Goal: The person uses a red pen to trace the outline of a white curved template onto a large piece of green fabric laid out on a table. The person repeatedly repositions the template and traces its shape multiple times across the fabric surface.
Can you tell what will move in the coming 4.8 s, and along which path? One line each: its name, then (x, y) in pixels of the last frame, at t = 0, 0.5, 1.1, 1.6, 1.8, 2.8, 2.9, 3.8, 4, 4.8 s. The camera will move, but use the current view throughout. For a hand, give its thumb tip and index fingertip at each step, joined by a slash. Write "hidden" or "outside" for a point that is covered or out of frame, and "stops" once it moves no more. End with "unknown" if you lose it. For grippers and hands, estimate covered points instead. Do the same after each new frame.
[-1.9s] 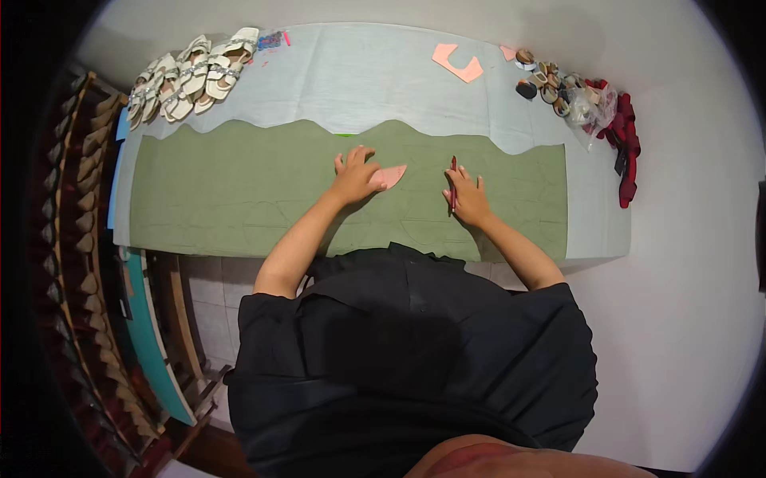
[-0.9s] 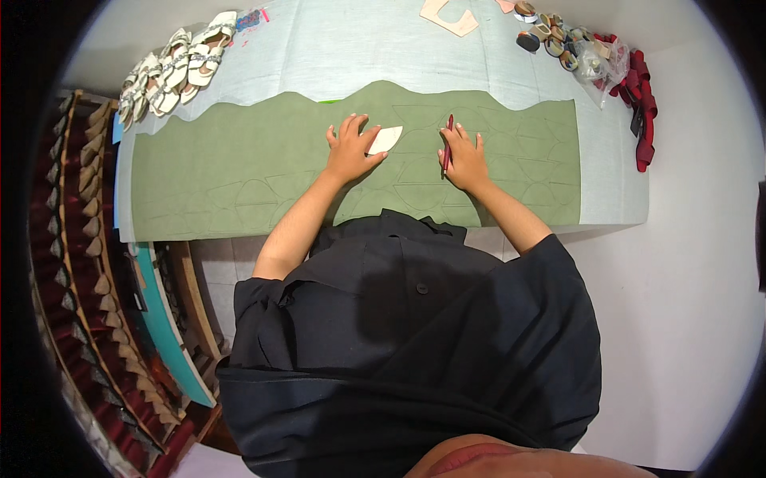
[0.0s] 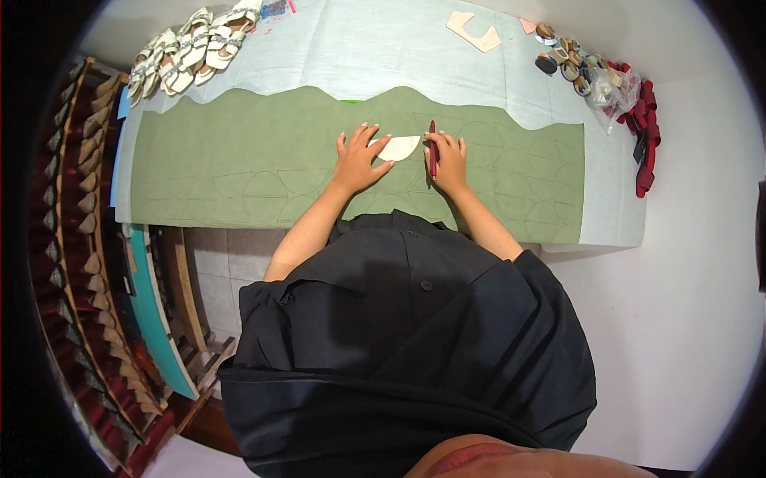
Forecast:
white semicircular template: (397, 147) (395, 148) (395, 149) (396, 149) (396, 150) (393, 151) (392, 150) (373, 147) (374, 147) (395, 150)
red pen: (432, 152) (426, 157) (426, 158) (426, 159) (426, 159) (425, 125) (408, 119) (386, 120) (389, 120) (444, 129)
left hand: (391, 164)/(388, 137) (387, 164)/(386, 138) (386, 165)/(386, 139) (386, 164)/(387, 140) (386, 164)/(387, 141) (384, 176)/(388, 155) (382, 176)/(387, 154) (382, 175)/(383, 160) (382, 175)/(385, 159) (379, 171)/(387, 155)
right hand: (426, 150)/(426, 137) (423, 155)/(420, 143) (424, 155)/(421, 142) (421, 158)/(420, 144) (422, 159)/(420, 144) (412, 130)/(410, 125) (395, 123)/(395, 120) (373, 130)/(378, 123) (377, 130)/(381, 125) (430, 133)/(435, 129)

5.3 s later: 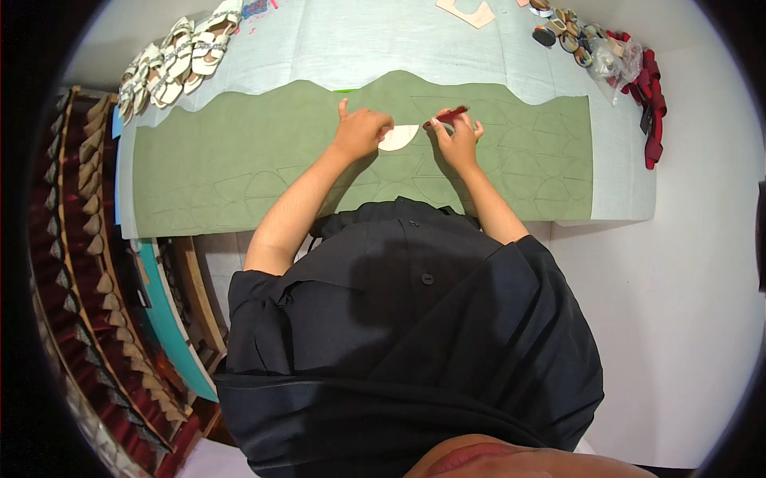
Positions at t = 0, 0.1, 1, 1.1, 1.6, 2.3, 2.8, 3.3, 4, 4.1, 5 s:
white semicircular template: (397, 136) (396, 137) (401, 133) (401, 133) (394, 135) (394, 136) (395, 137) (394, 137) (403, 94) (400, 108) (393, 113)
red pen: (446, 116) (441, 129) (376, 157) (376, 157) (398, 156) (434, 129) (445, 110) (441, 111) (436, 117) stops
left hand: (379, 138)/(386, 128) (380, 135)/(386, 108) (366, 130)/(388, 66) (365, 129)/(388, 66) (376, 138)/(381, 66) unknown
right hand: (432, 121)/(437, 120) (424, 131)/(430, 128) (373, 152)/(365, 146) (372, 150)/(366, 145) (386, 158)/(386, 154) (422, 138)/(421, 136) (433, 116)/(433, 115) (434, 108)/(433, 98) (431, 115)/(432, 104) stops

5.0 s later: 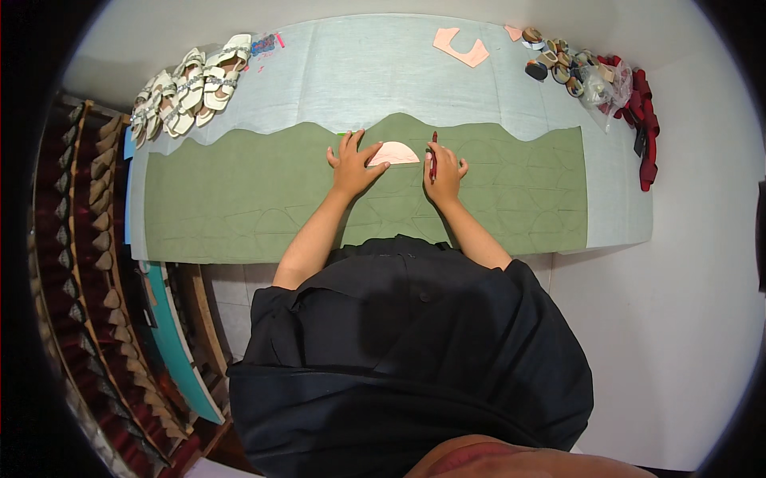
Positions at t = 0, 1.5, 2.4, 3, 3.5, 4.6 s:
red pen: (433, 158) (432, 156) (431, 156) (433, 156) (434, 155) (378, 144)
left hand: (388, 166)/(380, 146) (374, 160)/(375, 153) unknown
right hand: (429, 155)/(430, 145) (421, 159)/(426, 146) (421, 159)/(427, 145) (424, 158)/(429, 145) (425, 156)/(429, 144) (366, 151)/(380, 153)

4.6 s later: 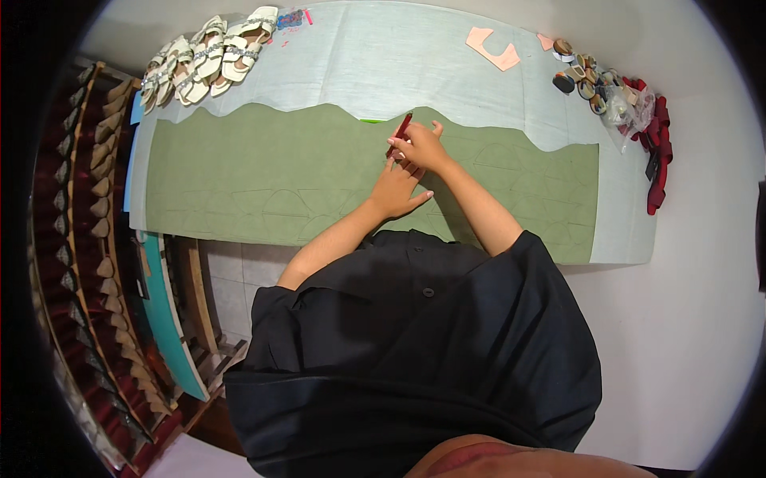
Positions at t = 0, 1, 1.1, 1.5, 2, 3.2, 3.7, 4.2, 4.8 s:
white semicircular template: (403, 158) (422, 149) (425, 150) (419, 150) (420, 148) (420, 151) (415, 147) (369, 160) (369, 168)
red pen: (400, 135) (455, 133) (459, 142) (464, 161) (415, 167) (465, 166) (466, 166) (455, 171) (413, 165)
left hand: (429, 194)/(424, 163) (411, 169)/(424, 161) (409, 160)/(422, 161) (411, 146)/(438, 122) (408, 140)/(431, 109) (408, 151)/(417, 135) (406, 149)/(407, 136) (360, 167)/(365, 160) (360, 174)/(358, 167)
right hand: (388, 141)/(400, 144) (443, 134)/(445, 136) (448, 141)/(448, 144) (454, 160)/(451, 162) (401, 169)/(402, 164) (457, 161)/(456, 162) (457, 162)/(457, 157) (448, 163)/(448, 155) (407, 166)/(407, 155)

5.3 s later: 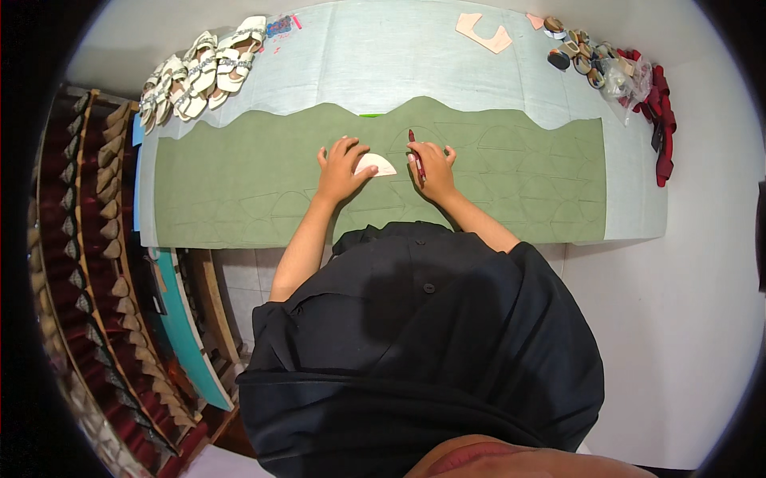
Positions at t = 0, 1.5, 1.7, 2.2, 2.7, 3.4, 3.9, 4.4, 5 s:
white semicircular template: (376, 165) (377, 168) (375, 168) (358, 174) (357, 175) (379, 168) (377, 168) stops
red pen: (416, 158) (415, 150) (394, 130) (350, 149) (358, 143) (422, 158) (417, 169) (367, 194) (385, 186)
left hand: (373, 169)/(364, 150) (374, 195)/(375, 174) (379, 198)/(377, 175) (381, 199)/(378, 179) (379, 197)/(378, 178) (367, 183)/(376, 176) (363, 169)/(370, 138) (365, 163)/(378, 113) (364, 167)/(376, 119)
right hand: (410, 158)/(410, 147) (407, 147)/(406, 140) (383, 142)/(386, 132) (347, 162)/(356, 152) (354, 154)/(362, 144) (411, 166)/(417, 157) (403, 176)/(405, 173) (361, 196)/(361, 188) (374, 187)/(376, 180)

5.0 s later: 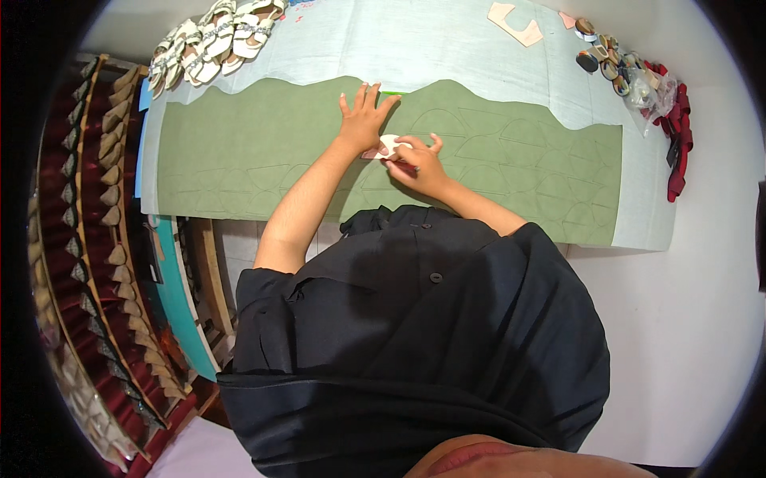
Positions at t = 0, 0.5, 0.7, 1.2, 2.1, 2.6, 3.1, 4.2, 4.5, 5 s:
white semicircular template: (388, 146) (396, 149) (397, 148) (397, 149) (375, 119) (393, 123) stops
red pen: (401, 166) (443, 151) (443, 148) (453, 141) (420, 130) (428, 130) stops
left hand: (380, 145)/(397, 97) (382, 156)/(391, 131) (383, 155)/(391, 137) (381, 155)/(390, 137) (361, 125)/(371, 118) (382, 140)/(386, 122) (385, 133)/(391, 114) (383, 132)/(371, 105) stops
right hand: (390, 167)/(393, 159) (430, 156)/(439, 152) (431, 154)/(440, 149) (440, 144)/(448, 140) (419, 134)/(417, 119) (425, 135)/(425, 122) (428, 132)/(429, 118) stops

